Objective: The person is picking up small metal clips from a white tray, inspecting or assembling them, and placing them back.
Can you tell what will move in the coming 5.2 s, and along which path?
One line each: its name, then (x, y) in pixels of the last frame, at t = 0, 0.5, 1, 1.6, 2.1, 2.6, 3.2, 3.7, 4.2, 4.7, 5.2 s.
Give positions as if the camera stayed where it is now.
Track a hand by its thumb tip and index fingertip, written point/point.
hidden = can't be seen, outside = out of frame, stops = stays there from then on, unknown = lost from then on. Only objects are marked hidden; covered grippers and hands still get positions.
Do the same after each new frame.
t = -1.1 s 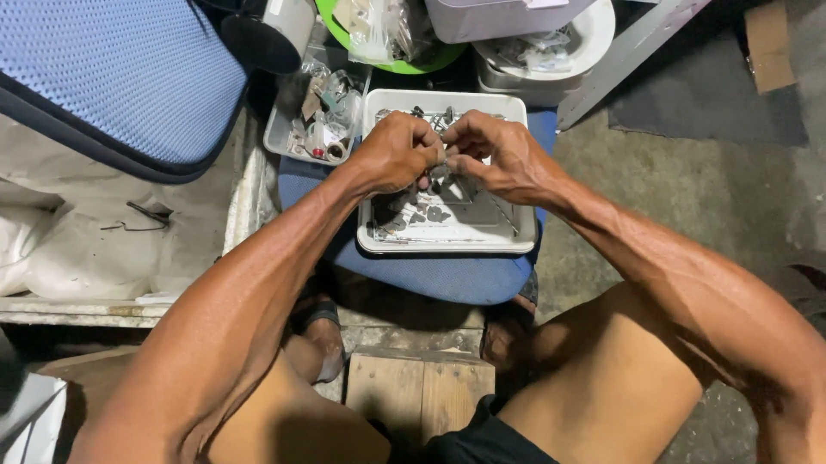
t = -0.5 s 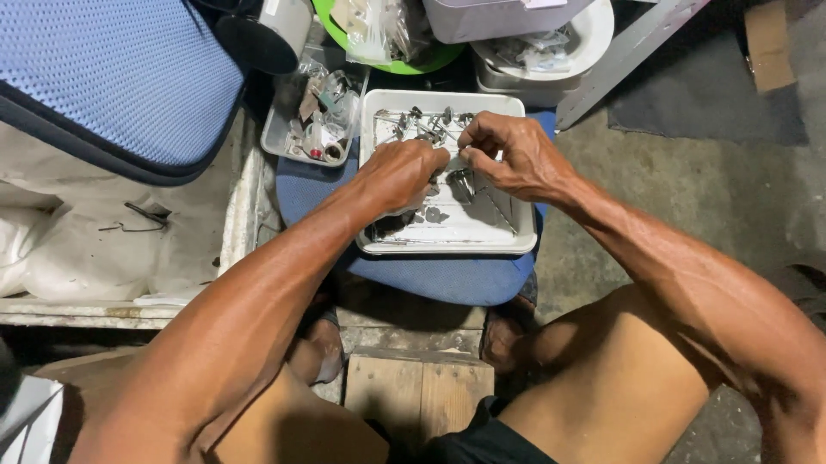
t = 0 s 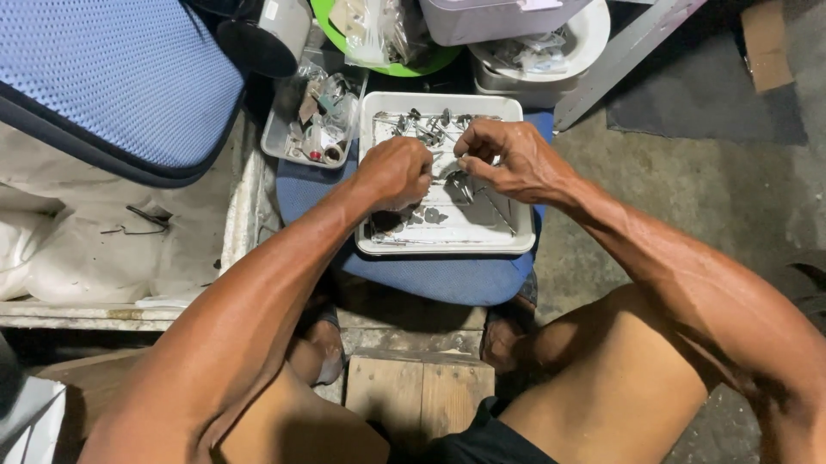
small metal clip with wire stem: (458, 161) (448, 172) (447, 176) (444, 172) (447, 156) (442, 174) (436, 169) (436, 169) (437, 129) hidden hidden
small metal clip with dark head: hidden hidden hidden hidden hidden hidden hidden hidden hidden (447, 161) (486, 110)
left hand: (421, 182)/(418, 188) (430, 162)/(431, 173) (420, 199)/(419, 194) (435, 164)/(432, 170) (413, 127)/(419, 124) (396, 195)/(396, 187) (420, 164)/(423, 167) (426, 168)/(433, 171) (403, 134)/(414, 137) (407, 127)/(416, 130) (460, 134)/(463, 140)
right hand: (464, 161)/(459, 153) (455, 175)/(448, 169) (452, 178)/(450, 171) (450, 171)/(442, 167) (454, 157)/(449, 149) (449, 172)/(443, 166) (443, 175)/(435, 168) (442, 174)/(437, 166) (453, 125)/(450, 116) (454, 170)/(453, 158) (495, 106)/(497, 97)

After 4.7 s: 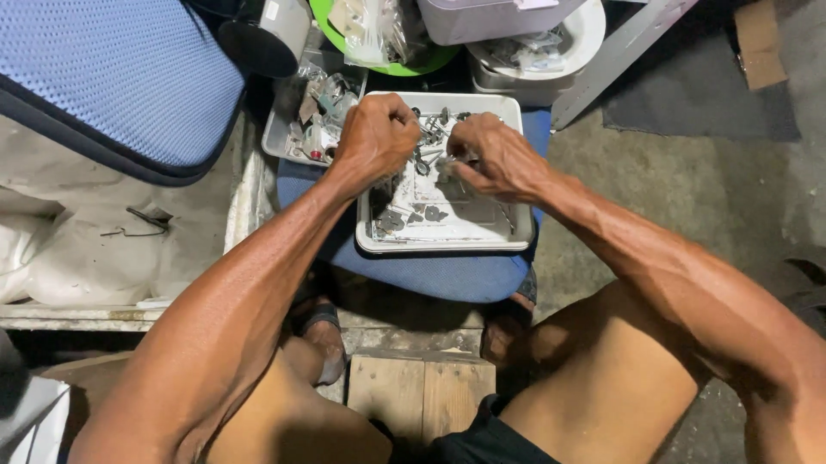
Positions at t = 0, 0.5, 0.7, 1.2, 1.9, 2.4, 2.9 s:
small metal clip with dark head: (449, 160) (489, 108) (481, 120) (470, 153) (486, 129) (461, 168) (448, 170)
left hand: (410, 126)/(418, 129) (463, 132)/(466, 138) (452, 138)/(453, 154) (449, 152)/(458, 156) (487, 134)/(484, 130) (439, 155)/(421, 156) (430, 140)/(431, 145)
right hand: (456, 168)/(455, 157) (497, 104)/(500, 96) (491, 122)/(493, 116) (486, 158)/(480, 146) (481, 133)/(488, 131) (473, 169)/(473, 168) (467, 169)/(468, 169)

